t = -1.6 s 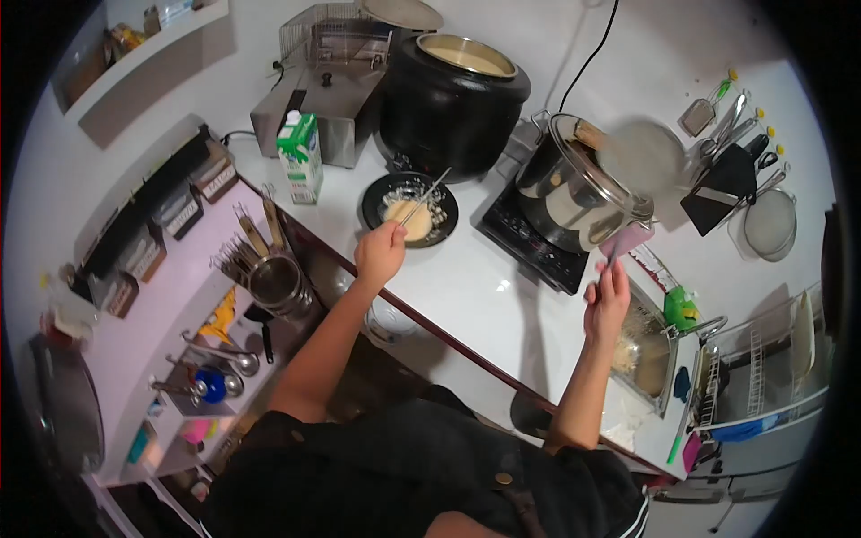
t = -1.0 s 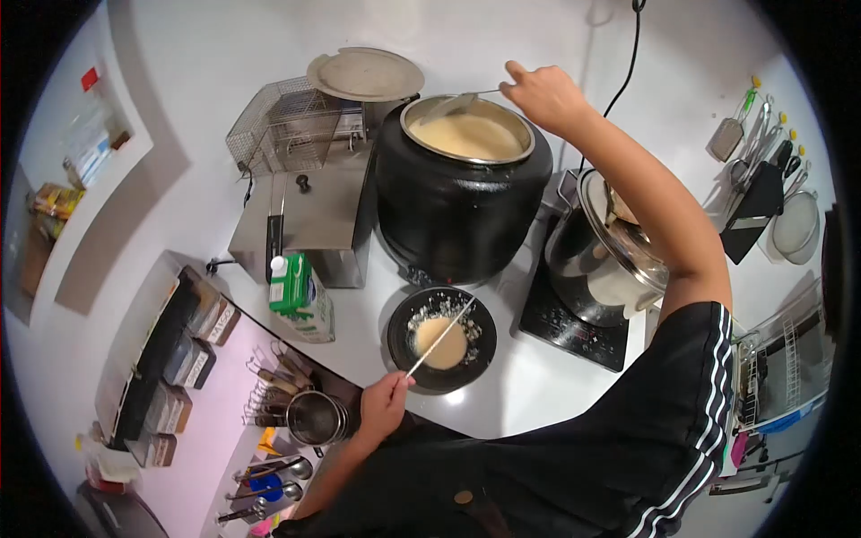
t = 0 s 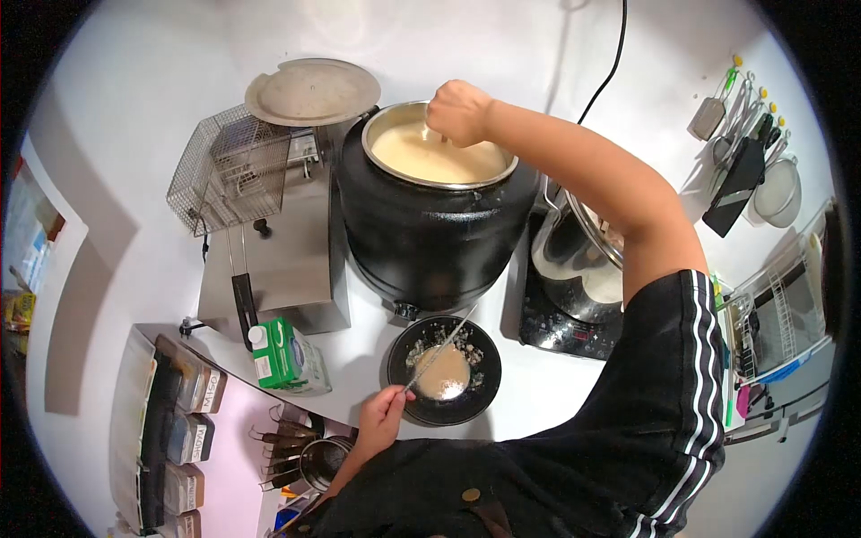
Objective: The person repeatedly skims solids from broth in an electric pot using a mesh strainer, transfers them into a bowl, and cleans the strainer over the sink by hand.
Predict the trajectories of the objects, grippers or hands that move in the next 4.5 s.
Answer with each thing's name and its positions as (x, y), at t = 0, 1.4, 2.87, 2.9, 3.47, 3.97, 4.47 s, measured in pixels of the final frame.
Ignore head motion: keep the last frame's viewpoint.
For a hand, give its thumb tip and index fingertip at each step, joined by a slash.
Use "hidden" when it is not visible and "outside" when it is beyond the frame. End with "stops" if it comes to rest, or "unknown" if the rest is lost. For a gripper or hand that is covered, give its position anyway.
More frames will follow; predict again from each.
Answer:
long-handled mesh skimmer: (440, 140) (426, 158) (429, 147) (429, 147) (434, 145) (438, 139) (448, 133)
right hand: (453, 131)/(457, 127) (517, 128)/(525, 136) (549, 138)/(555, 147) (549, 138)/(556, 146) (552, 136)/(559, 145) (557, 136)/(561, 145) (564, 138)/(568, 147)

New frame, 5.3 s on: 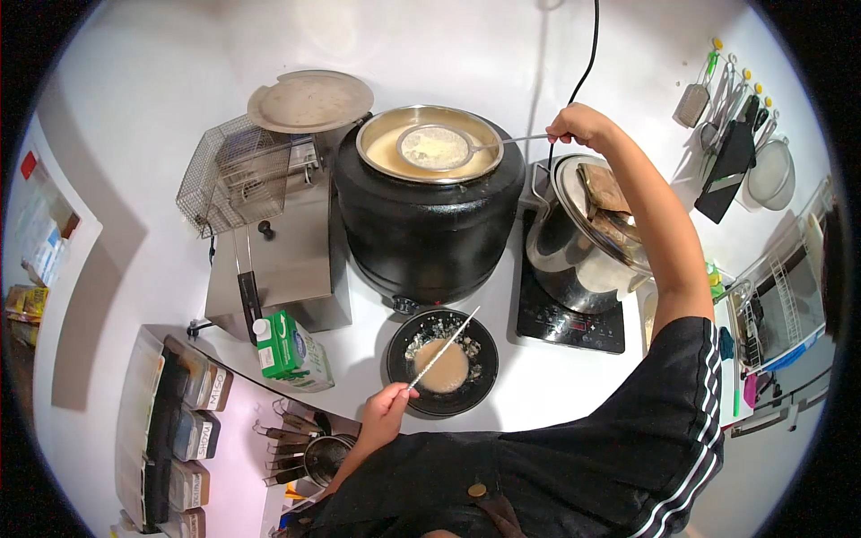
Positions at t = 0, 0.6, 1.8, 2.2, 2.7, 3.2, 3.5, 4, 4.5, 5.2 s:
long-handled mesh skimmer: (436, 147) (446, 137) (459, 121) (680, 155) (720, 331) (711, 343) (717, 337) (698, 354) (718, 308) (432, 128)
thin metal rod: (444, 348) (445, 349) (420, 391) (542, 378) (682, 342) (678, 342) (678, 346) (687, 348) (673, 340) (432, 378)
left hand: (406, 394)/(413, 396) (408, 396)/(414, 399) (393, 428)/(402, 428) (502, 428)/(504, 428) (669, 349)/(662, 351) (667, 345)/(663, 345) (669, 348)/(664, 347) (676, 346)/(670, 347) (660, 354)/(654, 358) (406, 424)/(411, 425)
right hand: (548, 130)/(554, 139) (560, 130)/(564, 139) (567, 157)/(569, 171) (720, 239)/(716, 245) (728, 368)/(733, 354) (720, 374)/(722, 366) (721, 369)/(722, 362) (713, 381)/(712, 375) (709, 387)/(705, 378) (518, 119)/(506, 111)

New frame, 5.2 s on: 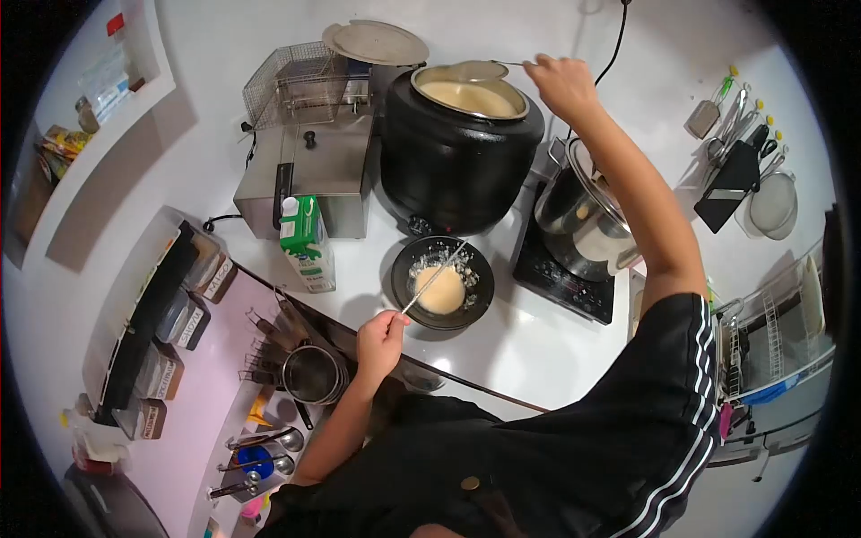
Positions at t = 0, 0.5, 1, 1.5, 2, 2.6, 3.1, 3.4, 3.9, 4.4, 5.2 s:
long-handled mesh skimmer: (478, 70) (482, 95) (486, 105) (477, 104) (478, 104) (446, 94) (450, 89) (457, 94) (462, 98) (470, 98) (478, 89)
thin metal rod: (435, 277) (448, 261) (454, 248) (452, 254) stops
left hand: (401, 317)/(404, 322) (408, 294)/(411, 301) (409, 277)/(412, 285) (408, 284)/(411, 292) stops
right hand: (543, 76)/(535, 70) (494, 84)/(497, 83) (487, 88)/(491, 90) (486, 80)/(490, 83) (541, 94)/(542, 101) (543, 96)/(541, 103) (548, 96)/(550, 105) (557, 103)/(559, 111) (560, 105)/(562, 112) (571, 105)/(569, 110) (576, 105)/(576, 101)

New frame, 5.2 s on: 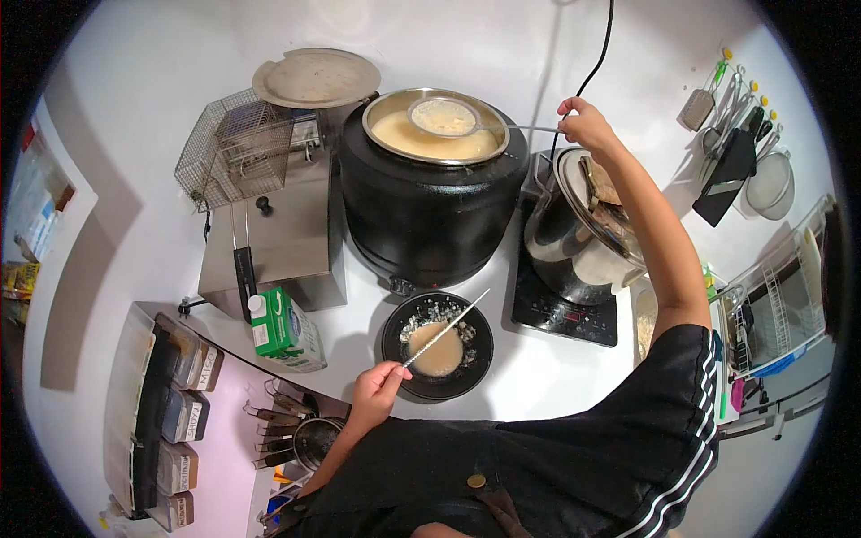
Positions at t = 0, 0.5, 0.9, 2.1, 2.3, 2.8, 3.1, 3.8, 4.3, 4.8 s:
long-handled mesh skimmer: (444, 117) (446, 122) (457, 126) (464, 119) (475, 106) (730, 286) (707, 334) (679, 366) (690, 358) (707, 349)
thin metal rod: (447, 328) (450, 329) (448, 336) (422, 395) (410, 390) (667, 354) (666, 368) (672, 362) (677, 356) (668, 356)
left hand: (400, 370)/(406, 375) (404, 370)/(409, 375) (403, 378)/(408, 383) (390, 436)/(396, 438) (391, 424)/(395, 423) (644, 380)/(638, 378) (653, 387)/(645, 388) (667, 354)/(660, 354) (668, 349)/(664, 346) (663, 349)/(657, 348)
right hand: (564, 123)/(563, 116) (568, 128)/(567, 119) (564, 137)/(575, 140) (569, 156)/(574, 156) (573, 161)/(578, 162) (739, 345)/(735, 344) (727, 363)/(731, 359) (697, 381)/(698, 378) (704, 378)/(703, 379) (718, 371)/(717, 372)

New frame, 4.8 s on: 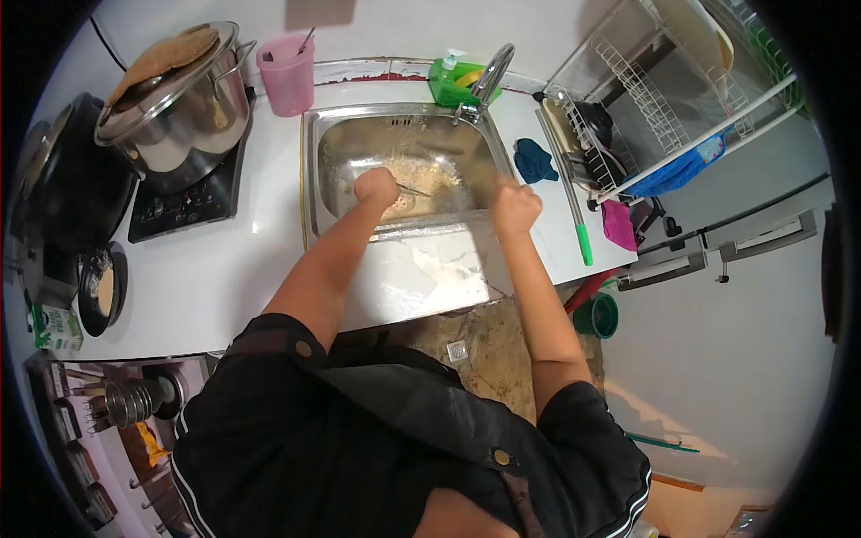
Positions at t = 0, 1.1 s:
long-handled mesh skimmer: (455, 159) (432, 133)
thin metal rod: (413, 191) (370, 176)
left hand: (394, 185)/(387, 186) (337, 180)/(333, 192)
right hand: (502, 188)/(501, 192) (488, 215)/(486, 212)

